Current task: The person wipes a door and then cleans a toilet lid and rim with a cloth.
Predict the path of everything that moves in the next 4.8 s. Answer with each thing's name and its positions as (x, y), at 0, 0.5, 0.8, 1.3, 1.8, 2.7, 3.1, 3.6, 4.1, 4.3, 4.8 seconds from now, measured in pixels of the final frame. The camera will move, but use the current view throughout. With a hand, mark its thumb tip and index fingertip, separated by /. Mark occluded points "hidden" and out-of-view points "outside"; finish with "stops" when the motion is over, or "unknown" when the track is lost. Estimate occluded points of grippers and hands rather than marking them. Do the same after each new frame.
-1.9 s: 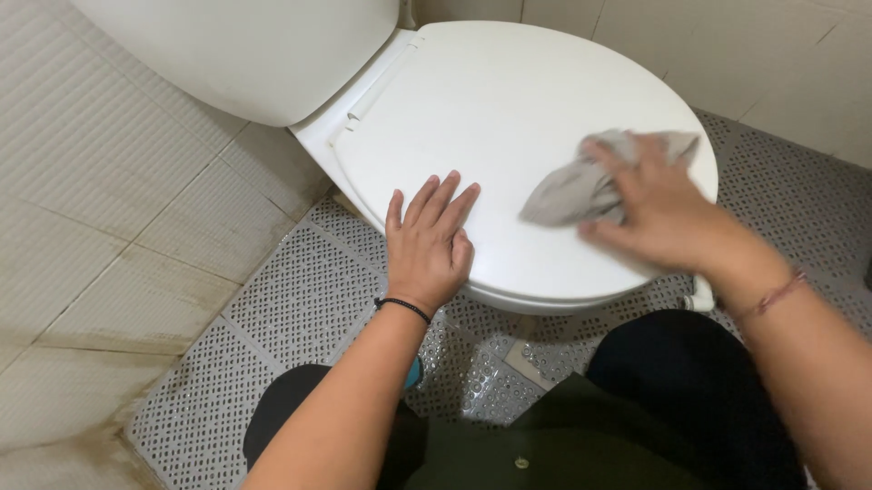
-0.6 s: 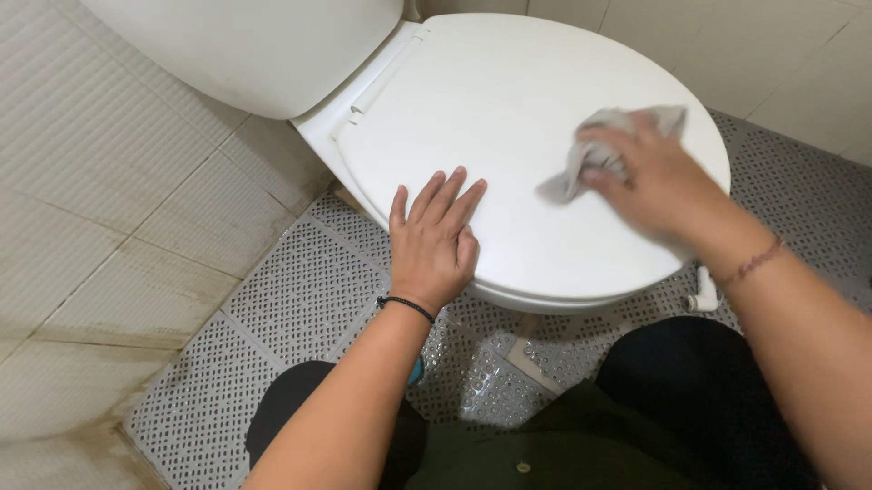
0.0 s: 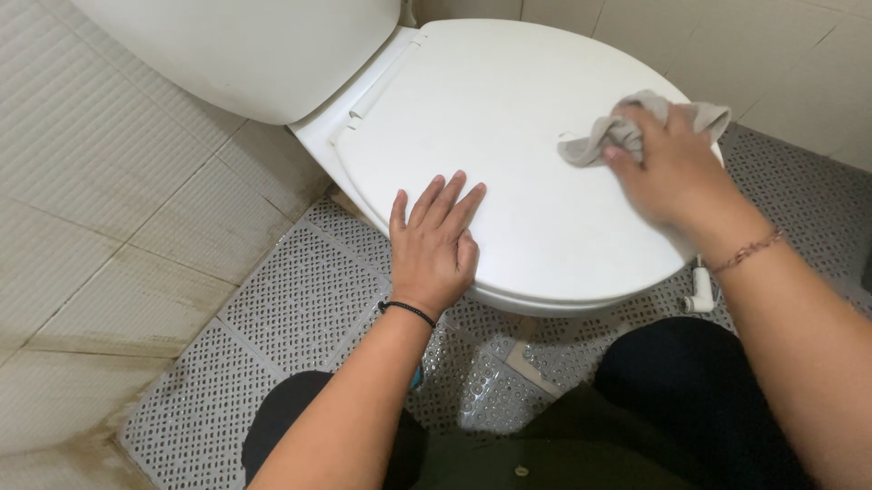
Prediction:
grey cleaning cloth: (632, 128) (640, 126) (584, 181) (563, 144) (539, 44) (389, 49) (380, 101) (497, 75) (570, 120) (587, 104) (594, 151)
left hand: (461, 239)/(478, 186) (459, 235)/(476, 184) (459, 234)/(475, 182) (458, 229)/(476, 178) (451, 216)/(459, 165) (443, 199)/(444, 151) (446, 196)/(445, 153) (452, 193)/(454, 145) (445, 192)/(453, 145) (447, 193)/(455, 145) (451, 198)/(461, 151)
right hand: (595, 153)/(606, 119) (600, 160)/(609, 125) (565, 220)/(553, 187) (540, 177)/(539, 143) (507, 76)/(517, 40) (382, 84)/(370, 60) (389, 142)/(364, 111) (488, 116)/(478, 85) (548, 159)/(540, 127) (550, 153)/(558, 109) (567, 195)/(566, 160)

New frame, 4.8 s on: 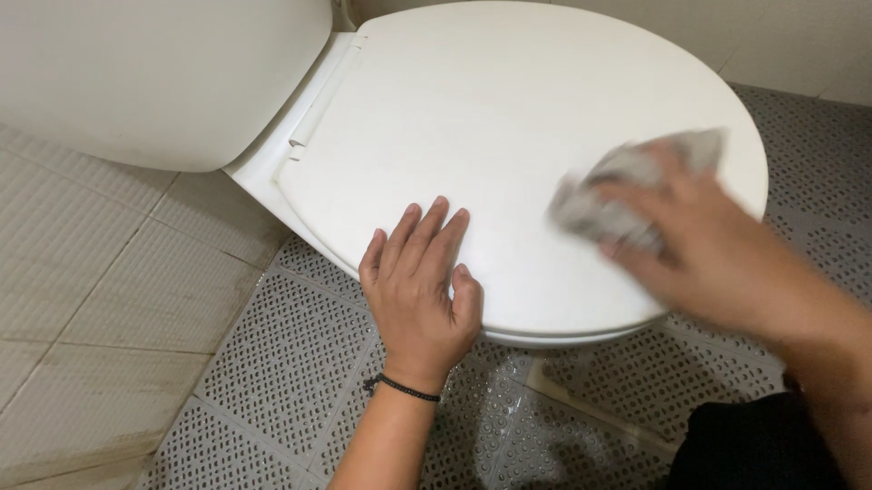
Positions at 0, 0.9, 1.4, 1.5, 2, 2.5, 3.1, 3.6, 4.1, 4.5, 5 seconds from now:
grey cleaning cloth: (627, 191) (609, 106) (446, 31) (370, 93) (324, 130) (315, 132) (394, 92) (407, 74) (674, 200) hidden hidden
left hand: (458, 274)/(462, 215) (452, 267)/(450, 212) (444, 263)/(434, 207) (446, 263)/(436, 207) (455, 264)/(445, 209) (457, 262)/(450, 203) (458, 256)/(451, 200) (453, 258)/(446, 199) (448, 249)/(435, 204) (519, 239)/(490, 184) (637, 216)/(627, 151)
right hand: (603, 250)/(591, 204) (568, 156)/(558, 98) (421, 68)/(424, 29) (364, 158)/(342, 128) (330, 186)/(313, 160) (320, 176)/(299, 141) (393, 125)/(375, 87) (410, 112)/(395, 84) (645, 242)/(626, 179) (548, 128)/(532, 82) (600, 102)/(570, 56)

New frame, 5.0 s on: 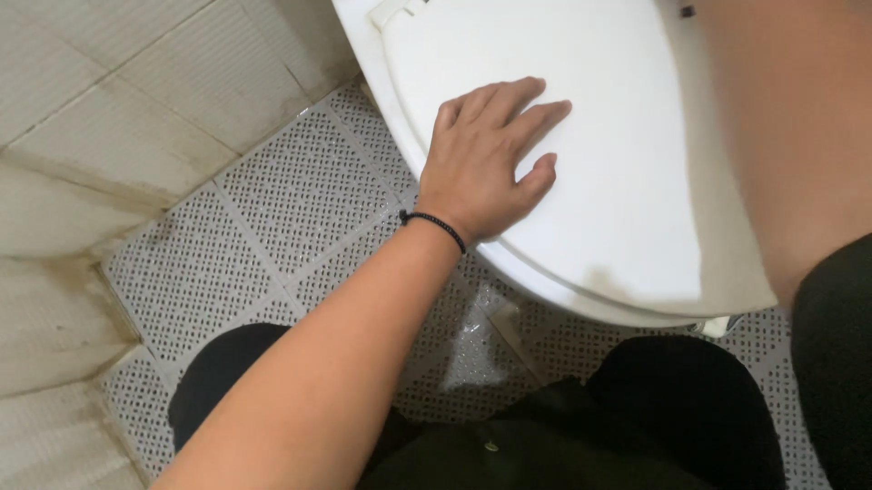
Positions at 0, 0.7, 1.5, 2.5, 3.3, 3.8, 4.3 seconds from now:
grey cleaning cloth: hidden (723, 261) (739, 138) outside (435, 299) (470, 224) (421, 38)
white toilet lid: (593, 120) (593, 120) (593, 120) (675, 208) outside outside outside
left hand: (548, 160)/(564, 102) (559, 185)/(586, 137) (467, 193)/(465, 150) (639, 379)/(686, 367) outside outside outside
right hand: (572, 57)/(566, 5) (695, 296)/(688, 253) (736, 162)/(763, 119) outside (437, 332)/(419, 289) (447, 277)/(451, 248) (405, 78)/(414, 39)

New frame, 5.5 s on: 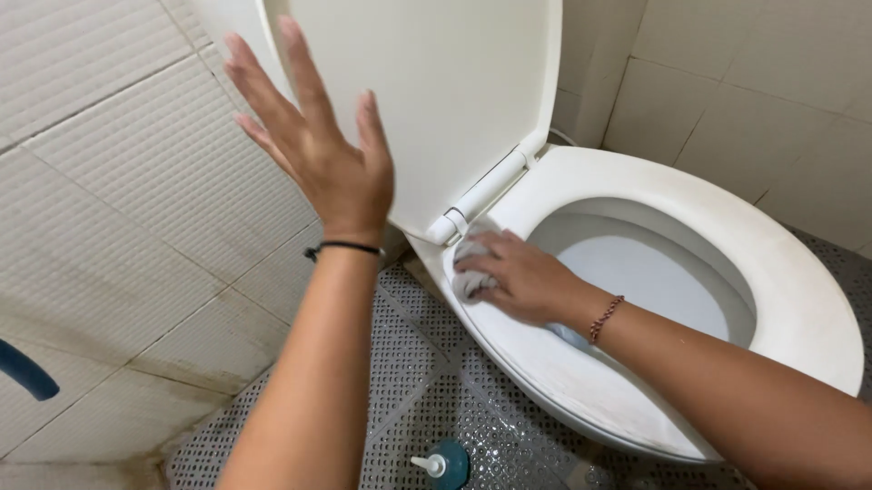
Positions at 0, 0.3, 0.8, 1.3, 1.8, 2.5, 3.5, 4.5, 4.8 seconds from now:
grey cleaning cloth: (471, 265) (587, 189) (675, 218) (748, 483) outside (616, 224) (785, 277) (612, 464) (544, 355)
left hand: (364, 102)/(301, 51) (537, 281)/(525, 228) (554, 327)/(543, 271) (538, 341)/(529, 291) (532, 339)/(515, 293) (608, 311)/(553, 242) (598, 339)/(570, 276) (570, 310)/(551, 265) (523, 294)/(510, 255)
right hand: (479, 293)/(466, 263) (566, 214)/(574, 185) (659, 239)/(668, 209) outside/(723, 471) outside (599, 243)/(605, 212) (782, 297)/(788, 263) outside/(584, 449) (552, 398)/(524, 364)

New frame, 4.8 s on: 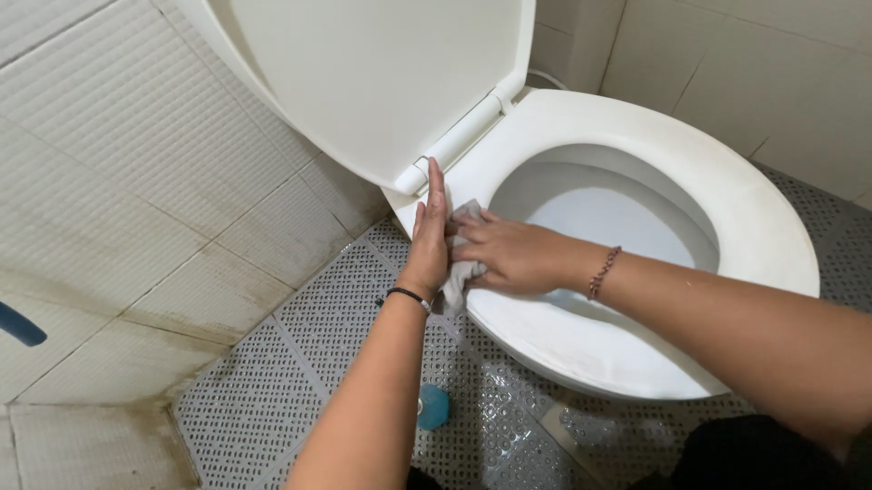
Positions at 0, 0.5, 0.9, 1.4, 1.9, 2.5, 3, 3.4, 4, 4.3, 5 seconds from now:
grey cleaning cloth: (463, 253) (473, 169) (622, 129) (643, 359) (715, 301) (523, 126) (548, 130) (652, 146) (481, 331) (452, 231) (536, 62)
left hand: (436, 194)/(432, 159) (481, 211)/(449, 170) (483, 220)/(453, 176) (478, 220)/(449, 179) (470, 215)/(440, 175) (497, 210)/(466, 166) (491, 210)/(459, 166) unknown
right hand: (467, 290)/(447, 264) (481, 200)/(464, 166) (621, 140)/(637, 115) (654, 395)/(637, 343) (703, 343)/(692, 297) (499, 158)/(495, 122) (543, 157)/(541, 117) (653, 163)/(664, 132) (490, 377)/(453, 324) (461, 256)/(430, 230) (513, 86)/(527, 56)

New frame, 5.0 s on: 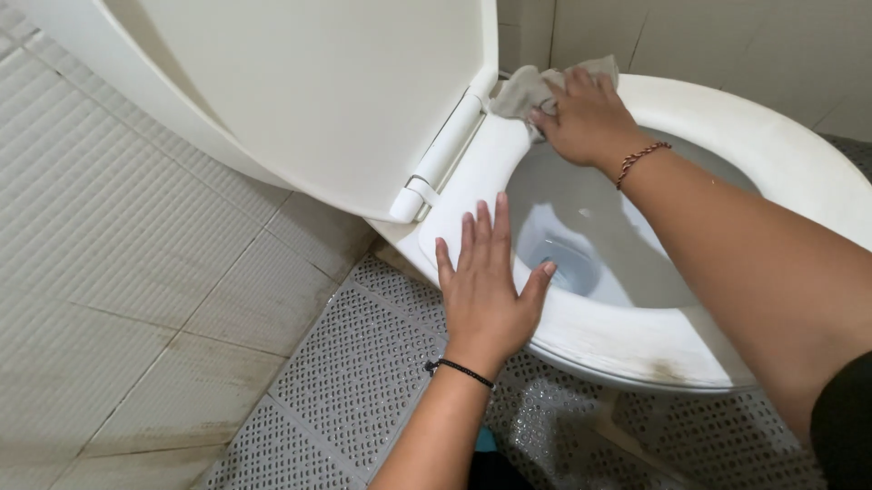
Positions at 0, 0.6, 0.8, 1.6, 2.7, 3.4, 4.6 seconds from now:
grey cleaning cloth: (540, 93) (572, 110) (669, 128) (628, 117) (747, 339) (477, 197) (556, 135)
left hand: (551, 264)/(493, 193) (541, 264)/(498, 199) (538, 266)/(495, 204) (540, 273)/(497, 212) (516, 266)/(468, 210) (394, 291)/(388, 231) (535, 290)/(470, 226)
right hand: (520, 123)/(525, 88) (567, 143)/(566, 98) (666, 158)/(668, 118) (624, 146)/(618, 104) (739, 403)/(700, 334) (482, 229)/(452, 196) (541, 163)/(544, 126)

